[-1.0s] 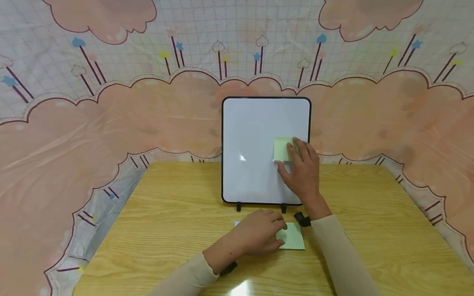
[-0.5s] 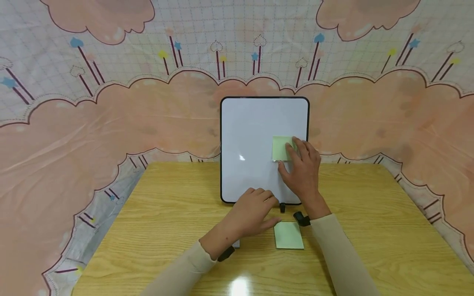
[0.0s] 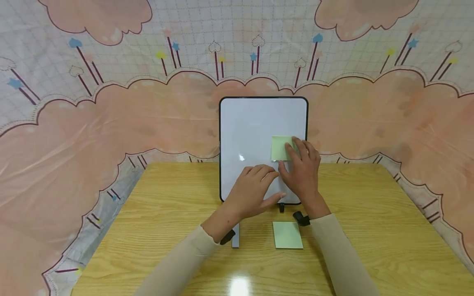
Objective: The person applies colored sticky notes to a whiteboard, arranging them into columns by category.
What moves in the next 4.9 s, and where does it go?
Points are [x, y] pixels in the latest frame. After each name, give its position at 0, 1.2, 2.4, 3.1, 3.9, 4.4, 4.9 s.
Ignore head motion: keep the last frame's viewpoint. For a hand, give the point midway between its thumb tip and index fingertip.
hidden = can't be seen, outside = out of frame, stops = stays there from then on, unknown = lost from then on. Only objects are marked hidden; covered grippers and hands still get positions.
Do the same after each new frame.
left hand: [276, 185] [289, 152] [285, 150] [276, 150] [274, 154] [274, 158] [275, 162]
right hand: [279, 152] [277, 151] [278, 153] [278, 151] [279, 154] [280, 159] [281, 162]

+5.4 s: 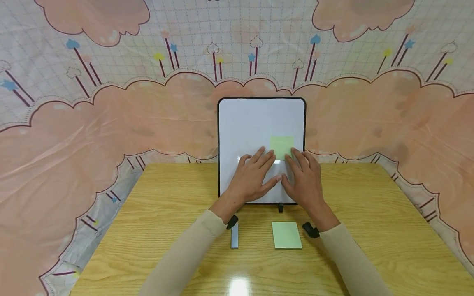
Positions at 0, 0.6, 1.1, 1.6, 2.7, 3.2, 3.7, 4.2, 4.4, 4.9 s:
left hand: [272, 166] [270, 174] [262, 185] [258, 195] [266, 214] [271, 224] [272, 231] [271, 235] [272, 236] [274, 239]
right hand: [280, 165] [281, 170] [277, 179] [274, 187] [277, 205] [277, 212] [276, 219] [277, 230] [277, 235] [278, 238]

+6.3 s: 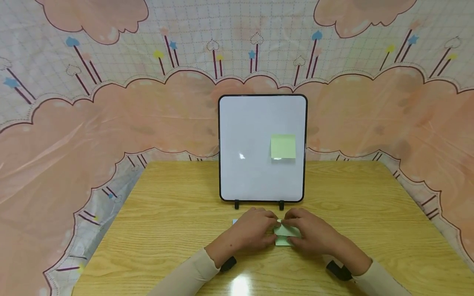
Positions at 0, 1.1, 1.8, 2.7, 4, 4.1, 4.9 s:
left hand: [275, 231] [273, 228] [283, 239] [283, 251] [279, 249] stops

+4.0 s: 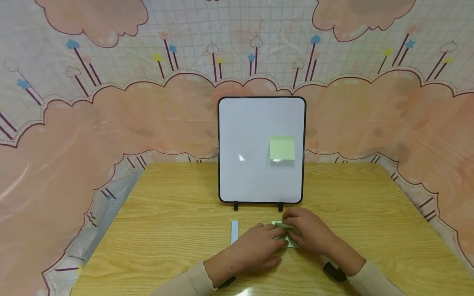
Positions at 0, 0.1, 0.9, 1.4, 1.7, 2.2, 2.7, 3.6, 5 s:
light green sticky note: [285, 225] [285, 225] [283, 223] [284, 222] [284, 221] [284, 220] [284, 219] [284, 215] [283, 190]
right hand: [279, 230] [279, 229] [280, 225] [281, 223] [281, 222] [281, 220] [281, 219] [281, 214] [282, 194]

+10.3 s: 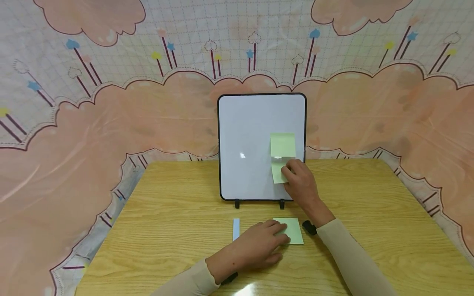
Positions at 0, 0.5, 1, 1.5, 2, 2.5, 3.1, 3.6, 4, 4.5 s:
left hand: [280, 247] [280, 247] [281, 247] [280, 247] [280, 247] [280, 247] [280, 232] [275, 205] [278, 189] [285, 179]
right hand: [281, 174] [281, 174] [279, 176] [276, 179] [278, 183] [278, 184] stops

